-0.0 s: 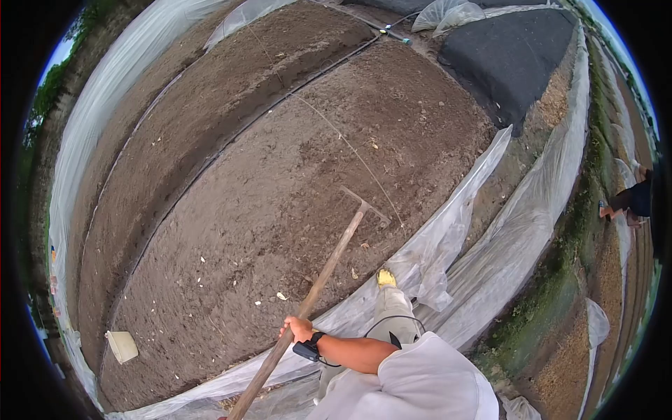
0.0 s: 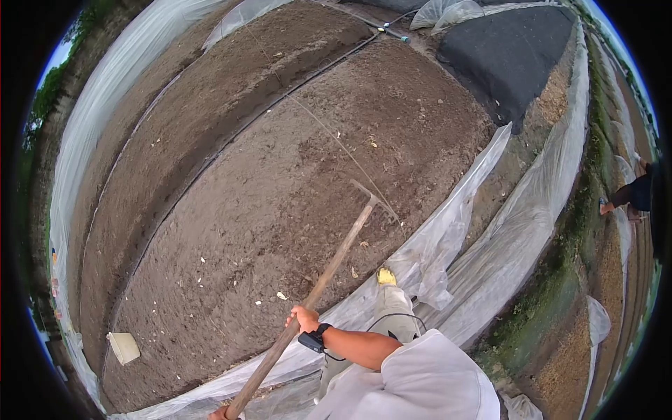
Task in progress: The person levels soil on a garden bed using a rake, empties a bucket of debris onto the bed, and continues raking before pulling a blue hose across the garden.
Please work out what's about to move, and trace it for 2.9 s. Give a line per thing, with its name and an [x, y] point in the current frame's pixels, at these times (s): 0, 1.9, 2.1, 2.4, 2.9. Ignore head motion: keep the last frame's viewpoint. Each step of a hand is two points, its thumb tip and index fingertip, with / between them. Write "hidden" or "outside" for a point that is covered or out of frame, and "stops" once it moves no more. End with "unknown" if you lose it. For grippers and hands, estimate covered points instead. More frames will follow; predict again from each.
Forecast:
wooden-handled metal rake: [318, 288] hidden [268, 318] [238, 300] [258, 360]

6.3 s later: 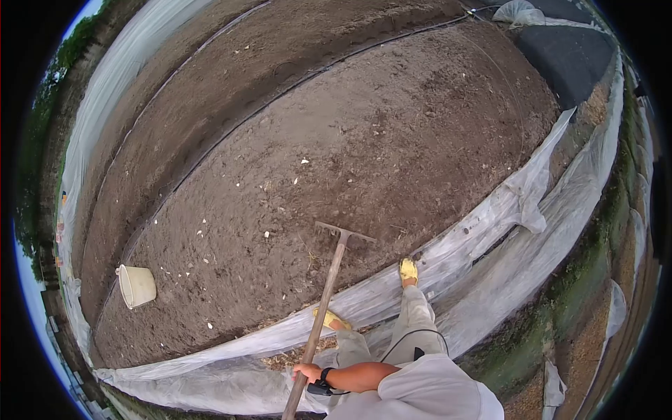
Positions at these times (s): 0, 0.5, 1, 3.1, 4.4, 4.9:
wooden-handled metal rake: hidden [457, 215] [287, 330] [277, 289] hidden [266, 296]

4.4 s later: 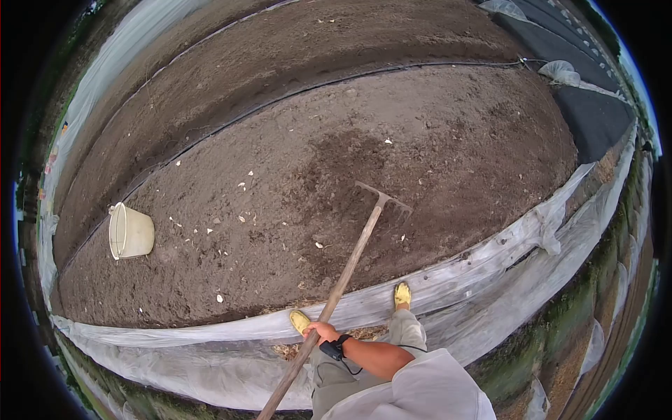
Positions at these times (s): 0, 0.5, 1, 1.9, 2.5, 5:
wooden-handled metal rake: hidden [388, 256] [363, 278] [301, 326] [228, 350] [272, 311]

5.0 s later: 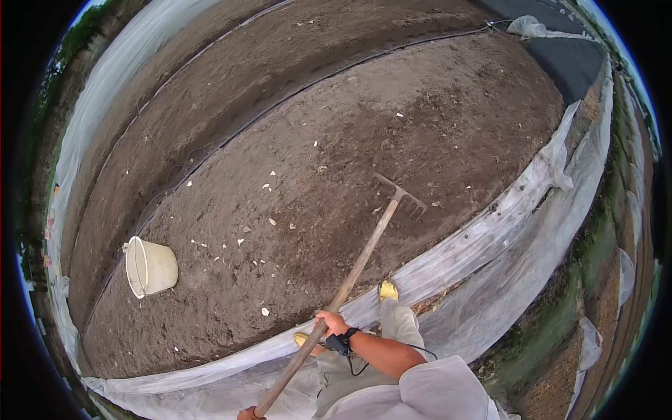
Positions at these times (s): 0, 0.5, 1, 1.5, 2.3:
wooden-handled metal rake: [341, 296] [321, 271] [253, 367] [288, 376] [237, 375]
left hand: [261, 417]/[258, 410] [271, 395]/[267, 390] outside [209, 414]/[209, 407] [179, 419]/[177, 416]
right hand: [316, 315]/[318, 316] [318, 272]/[319, 275] [248, 385]/[250, 387] [330, 333]/[332, 340] [264, 344]/[266, 349]

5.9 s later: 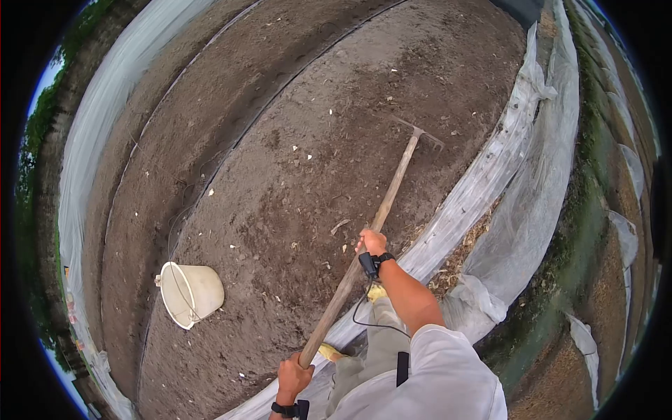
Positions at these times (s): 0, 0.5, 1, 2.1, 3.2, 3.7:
wooden-handled metal rake: [377, 224] [288, 331] hidden [233, 386] [228, 400] [215, 403]
left hand: [312, 370]/[304, 362] outside unknown
right hand: [362, 233]/[362, 238] [293, 318]/[292, 323] unknown

